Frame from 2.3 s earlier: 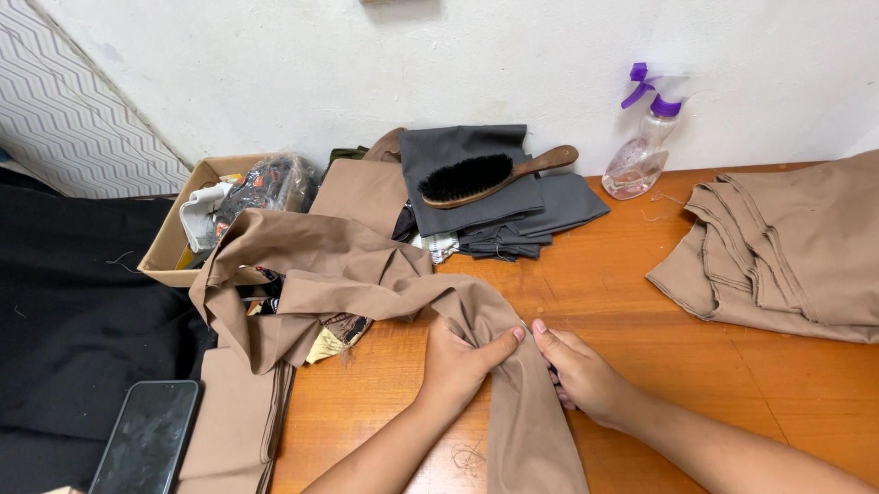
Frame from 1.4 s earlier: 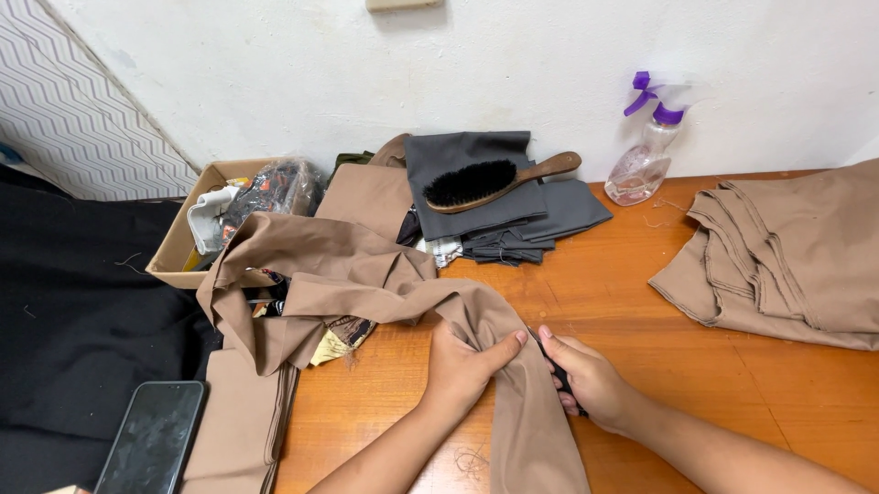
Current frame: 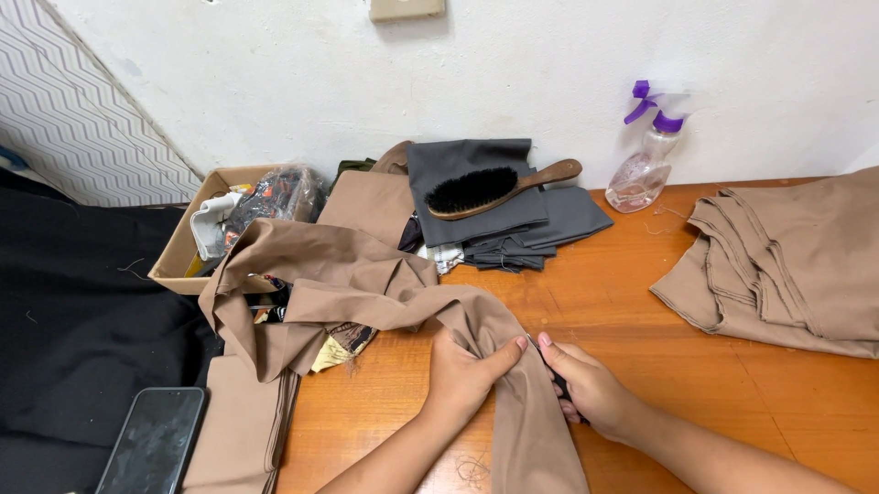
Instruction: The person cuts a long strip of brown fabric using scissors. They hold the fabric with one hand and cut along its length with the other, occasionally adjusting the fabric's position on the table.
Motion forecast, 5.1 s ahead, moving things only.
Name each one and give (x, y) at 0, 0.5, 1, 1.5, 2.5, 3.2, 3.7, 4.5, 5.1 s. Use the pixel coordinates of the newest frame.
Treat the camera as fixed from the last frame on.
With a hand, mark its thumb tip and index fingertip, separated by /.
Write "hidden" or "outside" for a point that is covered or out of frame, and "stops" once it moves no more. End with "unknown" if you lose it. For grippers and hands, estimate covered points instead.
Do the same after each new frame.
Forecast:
black thread snips: (558, 377) (558, 381) (558, 382) (560, 378) (560, 379) (557, 378) (553, 359) (556, 375) (557, 382)
left hand: (523, 338)/(506, 351) (524, 339)/(500, 356) (523, 339)/(506, 350) (524, 337)/(502, 352) (527, 338)/(501, 354) (523, 338)/(487, 363) (493, 317)/(456, 349) (519, 343)/(510, 341) (520, 340)/(508, 345)
right hand: (540, 335)/(549, 378) (540, 336)/(549, 376) (540, 335)/(549, 377) (543, 333)/(552, 375) (544, 333)/(551, 377) (546, 332)/(549, 376) (520, 367)/(534, 374) (541, 338)/(547, 379) (539, 342)/(552, 383)

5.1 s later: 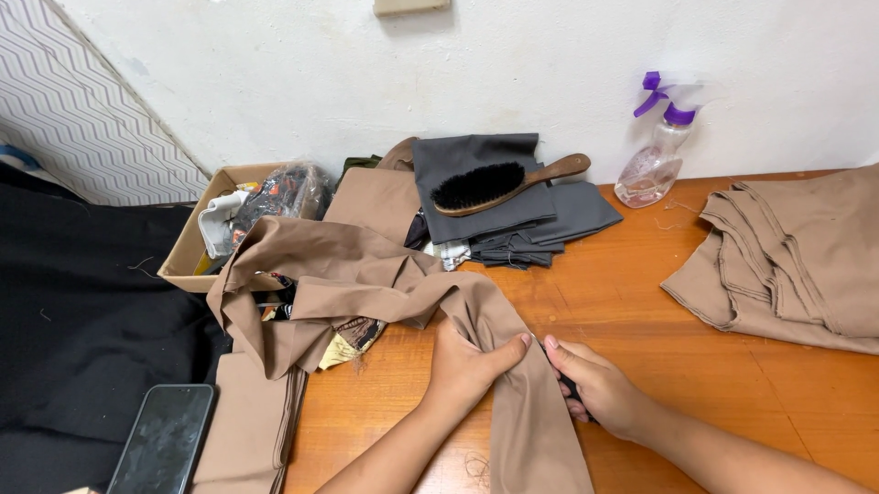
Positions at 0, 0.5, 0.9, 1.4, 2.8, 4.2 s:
black thread snips: (564, 379) (565, 382) (565, 381) (564, 380) (572, 348) (565, 383)
left hand: (527, 336)/(515, 341) (528, 338)/(519, 343) (529, 336)/(520, 346) (529, 338)/(520, 342) (527, 338)/(479, 364) (524, 335)/(487, 362)
right hand: (546, 339)/(559, 380) (546, 338)/(561, 380) (546, 337)/(561, 380) (545, 337)/(562, 378) (534, 349)/(539, 346) (553, 341)/(558, 386)

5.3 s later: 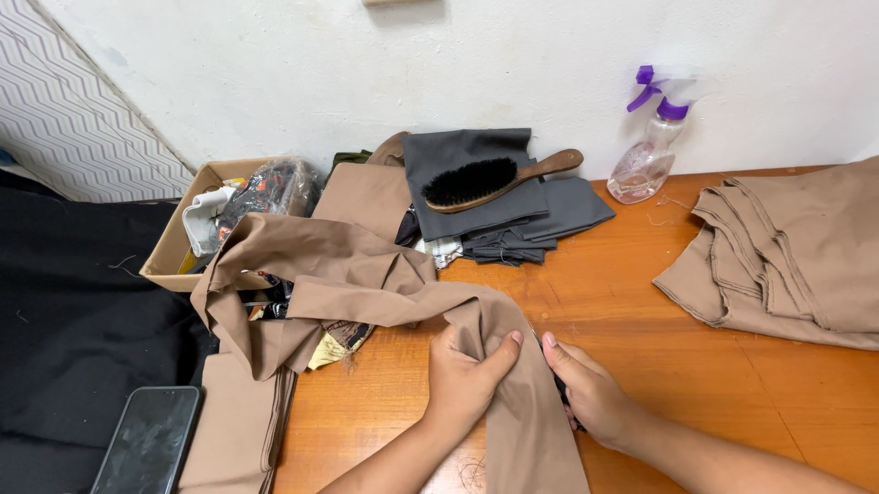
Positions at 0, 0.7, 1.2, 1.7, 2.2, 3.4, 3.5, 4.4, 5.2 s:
long brown fabric strip: (448, 295) (448, 297) (450, 295) (451, 295) (450, 295) (451, 295) (427, 281) (374, 316) (440, 296)
black thread snips: (560, 386) (559, 384) (560, 383) (562, 378) (560, 377) (562, 354) (562, 354) (563, 397) (634, 294)
left hand: (517, 333)/(475, 366) (519, 333)/(485, 364) (519, 334)/(495, 353) (531, 339)/(523, 338) (531, 341)/(522, 333) (502, 319)/(501, 297) (478, 303)/(476, 285) (269, 268)/(326, 242) (358, 282)/(370, 275)
right hand: (546, 336)/(538, 380) (543, 334)/(529, 377) (547, 332)/(543, 375) (549, 328)/(508, 347) (545, 325)/(511, 354) (528, 353)/(547, 364) (529, 358)/(547, 364) (547, 427)/(572, 407) (627, 314)/(613, 310)

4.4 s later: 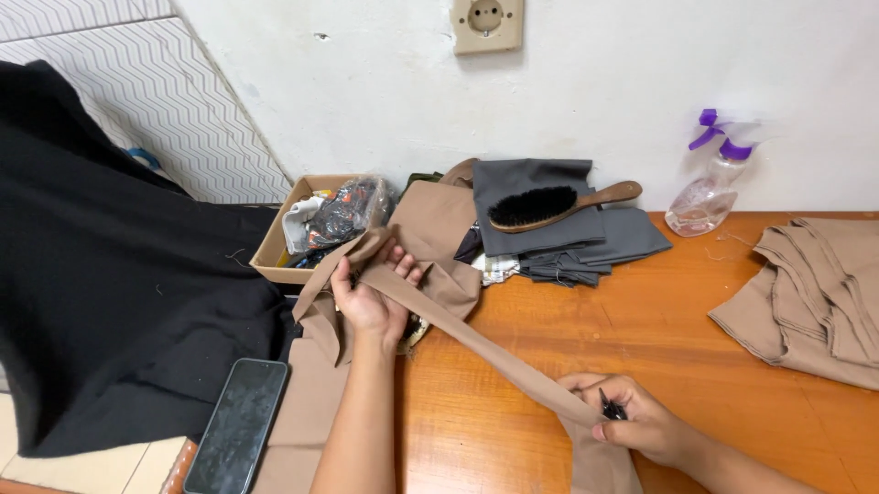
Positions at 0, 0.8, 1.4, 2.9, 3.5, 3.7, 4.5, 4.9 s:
long brown fabric strip: (433, 313) (492, 303) (515, 314) (516, 307) (499, 297) (496, 295) (514, 303) (498, 298)
black thread snips: (611, 409) (691, 320) (620, 395) (613, 387) (605, 384) (612, 384) (617, 384) (597, 419)
left hand: (343, 262)/(393, 243) (418, 281)/(428, 277) (511, 312)/(512, 286) (538, 362)/(550, 324) (554, 349)/(537, 326) (557, 351)/(534, 319) (573, 367)/(558, 334) (552, 346)/(520, 312)
right hand: (593, 436)/(620, 420) (682, 338)/(667, 333) (603, 423)/(615, 423) (591, 397)/(577, 392) (568, 386)/(582, 380) (585, 366)/(584, 381) (622, 342)/(586, 359) (592, 369)/(562, 397)

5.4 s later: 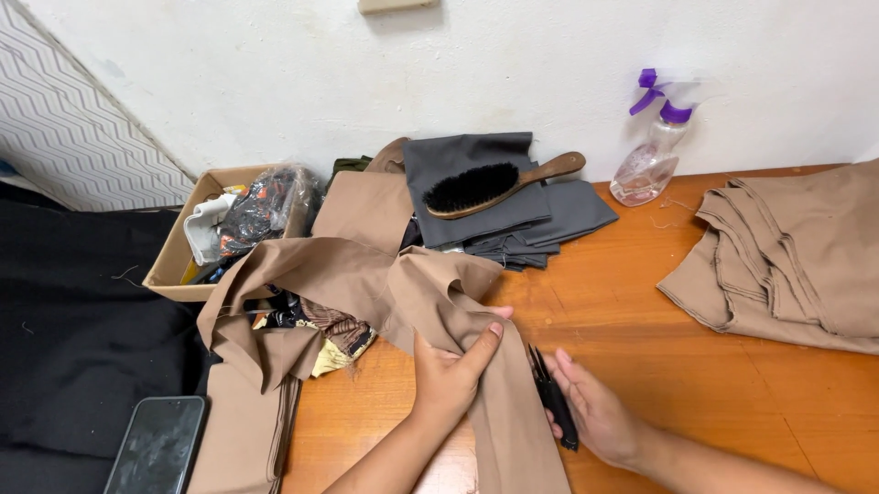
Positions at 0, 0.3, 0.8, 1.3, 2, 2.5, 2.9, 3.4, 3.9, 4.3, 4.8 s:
long brown fabric strip: (433, 292) (429, 290) (430, 290) (432, 290) (431, 289) (448, 285) (449, 284) (453, 292) stops
black thread snips: (552, 397) (552, 421) (558, 421) (557, 416) (556, 411) (561, 384) (572, 390) (566, 391) (563, 398) (564, 411) (566, 415)
left hand: (496, 325)/(503, 323) (496, 321)/(503, 326) (498, 322)/(505, 325) (500, 321)/(507, 322) (499, 321)/(508, 322) (497, 317)/(494, 301) (477, 313)/(479, 296) (531, 348)/(518, 332) (532, 350)/(518, 338) stops
right hand: (562, 355)/(512, 365) (543, 373)/(496, 361) (546, 369)/(494, 371) (547, 361)/(499, 386) (550, 359)/(555, 404) (526, 380)/(542, 385) (546, 378)/(566, 389) (556, 362)/(545, 375) (557, 356)/(544, 400) (551, 356)/(505, 371) (551, 355)/(509, 386)

